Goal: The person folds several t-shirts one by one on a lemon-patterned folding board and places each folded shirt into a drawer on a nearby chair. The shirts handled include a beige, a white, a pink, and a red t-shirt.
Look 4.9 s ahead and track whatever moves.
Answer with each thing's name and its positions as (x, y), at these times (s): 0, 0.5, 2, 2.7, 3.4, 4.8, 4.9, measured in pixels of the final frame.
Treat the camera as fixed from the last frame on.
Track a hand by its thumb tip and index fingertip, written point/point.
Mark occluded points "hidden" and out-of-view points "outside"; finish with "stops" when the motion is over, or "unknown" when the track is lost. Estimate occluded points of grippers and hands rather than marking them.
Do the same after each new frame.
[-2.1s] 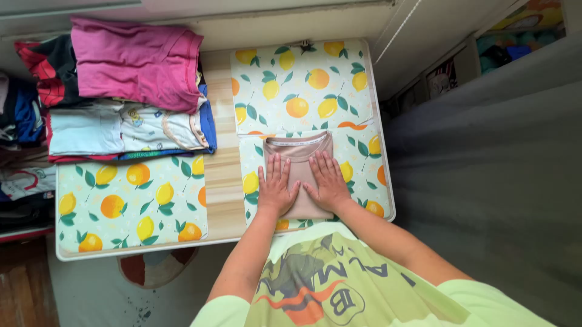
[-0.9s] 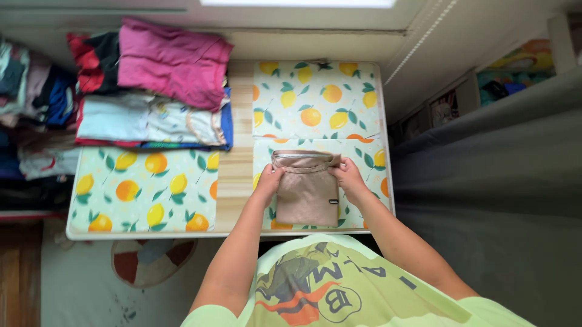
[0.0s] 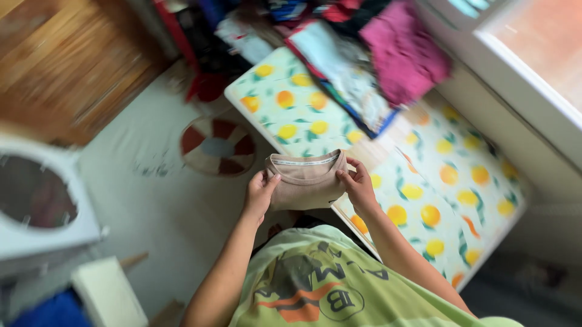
beige t-shirt: (306, 182) (236, 194) (63, 302) outside outside outside outside
left hand: (277, 175)/(279, 170) (205, 210)/(209, 208) outside outside outside outside outside
right hand: (340, 171)/(343, 160) (248, 162)/(244, 151) outside outside outside outside outside

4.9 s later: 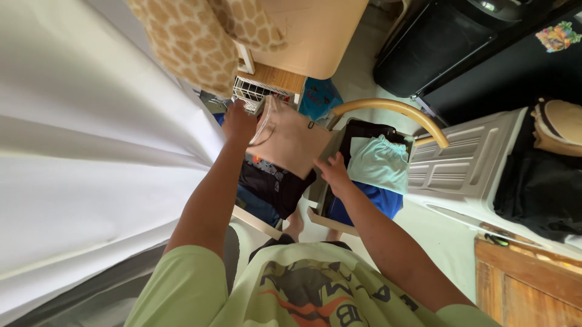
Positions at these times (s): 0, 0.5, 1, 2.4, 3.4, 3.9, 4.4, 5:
left hand: (256, 118)/(246, 108) (287, 265)/(281, 257) outside outside outside outside outside outside
right hand: (317, 159)/(339, 152) (328, 238)/(325, 228) (287, 273)/(276, 268) outside outside outside outside outside

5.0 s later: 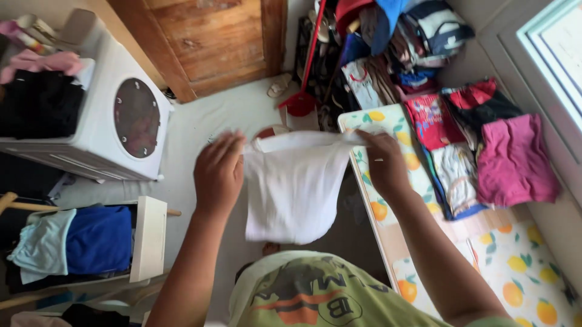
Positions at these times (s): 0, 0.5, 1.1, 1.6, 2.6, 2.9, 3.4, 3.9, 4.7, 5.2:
white t-shirt: (294, 184) (290, 225) (297, 239) (311, 137) (305, 212) (326, 109) (318, 172) (306, 224) (333, 204) (335, 284)
left hand: (235, 156)/(238, 146) (248, 215)/(250, 217) (252, 229)/(254, 231) (254, 196)/(257, 197) (253, 186)/(254, 186) (269, 174)/(275, 164) (252, 153)/(257, 142) (258, 199)/(260, 198) (273, 151)/(278, 148) (300, 239)/(300, 241)
right hand: (376, 157)/(364, 140) (344, 208)/(344, 207) (345, 218)/(341, 218) (358, 193)/(354, 194) (364, 189)/(363, 188) (369, 183)/(362, 181) (412, 166)/(410, 155) (364, 212)/(364, 218) (426, 213)/(423, 199) (378, 314)/(375, 306)

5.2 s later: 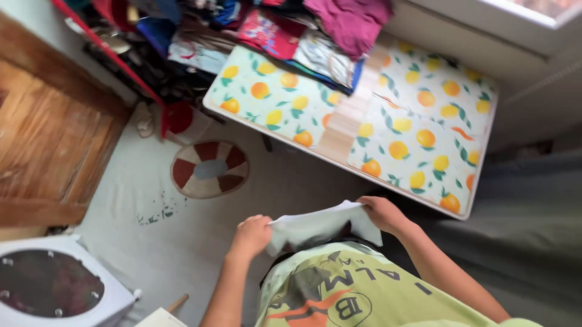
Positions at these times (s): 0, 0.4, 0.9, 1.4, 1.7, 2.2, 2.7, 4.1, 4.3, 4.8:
white t-shirt: (320, 227) (411, 212) (503, 201) (477, 140) (443, 123) (422, 117) stops
left hand: (267, 227)/(269, 227) (372, 209)/(371, 205) (472, 214)/(465, 210) (442, 160)/(435, 162) (376, 141)/(374, 145) (359, 144)/(346, 134) (359, 157)/(369, 150) (386, 137)/(385, 117) (386, 136)/(384, 115) (366, 134)/(366, 131)
right hand: (365, 211)/(359, 207) (470, 217)/(469, 212) (554, 180)/(553, 172) (494, 84)/(493, 81) (424, 71)/(426, 58) (456, 169)/(461, 158) (465, 178)/(464, 174) (409, 156)/(423, 136) (449, 164)/(468, 149) (460, 167)/(463, 165)

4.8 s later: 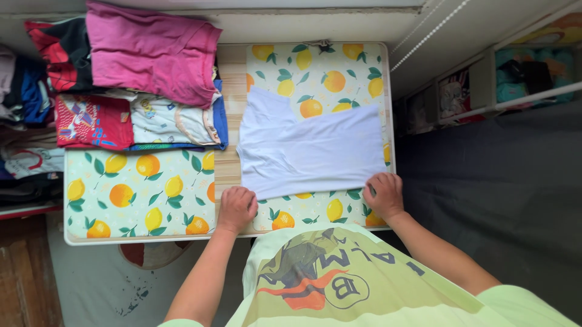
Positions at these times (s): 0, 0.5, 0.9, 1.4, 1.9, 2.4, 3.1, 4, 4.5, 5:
white t-shirt: (309, 153) (310, 156) (309, 156) (310, 154) (317, 168) (316, 171) (315, 184) (317, 183) (317, 183) (316, 177)
left hand: (254, 200)/(252, 197) (249, 162)/(250, 155) (249, 191)/(251, 186) (251, 209)/(252, 203) (258, 146)/(256, 136) (258, 129)/(257, 122) (253, 197)/(256, 187) (254, 180)/(246, 170) (273, 188)/(270, 169) (251, 172)/(253, 161)
right hand: (367, 189)/(369, 185) (282, 166)/(280, 151) (290, 189)/(283, 189) (372, 196)/(368, 190) (369, 150)/(367, 137) (372, 132)/(371, 128) (302, 183)/(301, 164) (292, 170)/(293, 159) (354, 180)/(369, 157) (277, 211)/(270, 200)

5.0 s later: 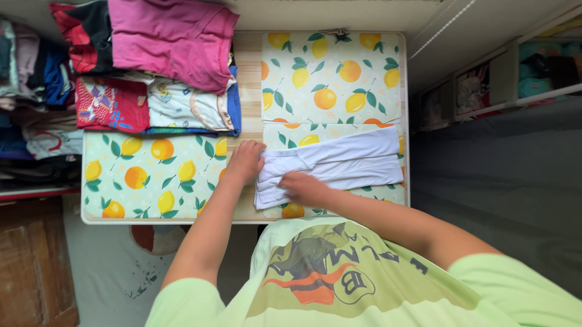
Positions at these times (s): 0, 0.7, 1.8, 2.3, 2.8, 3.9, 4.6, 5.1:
white t-shirt: (327, 166) (352, 159) (346, 166) (343, 174) (343, 174) (344, 172) (344, 175) (341, 180)
left hand: (263, 159)/(265, 148) (303, 143)/(305, 138) (322, 199)/(320, 190) (321, 171)/(315, 169) (317, 146)/(313, 148) (332, 176)/(322, 149) (307, 197)/(303, 200) (331, 207)/(329, 215)
right hand: (287, 198)/(281, 187) (329, 181)/(321, 173) (360, 188)/(368, 177) (368, 172)/(371, 172) (373, 158)/(375, 158) (353, 179)/(369, 155) (367, 170)/(371, 152) (347, 165)/(345, 147)

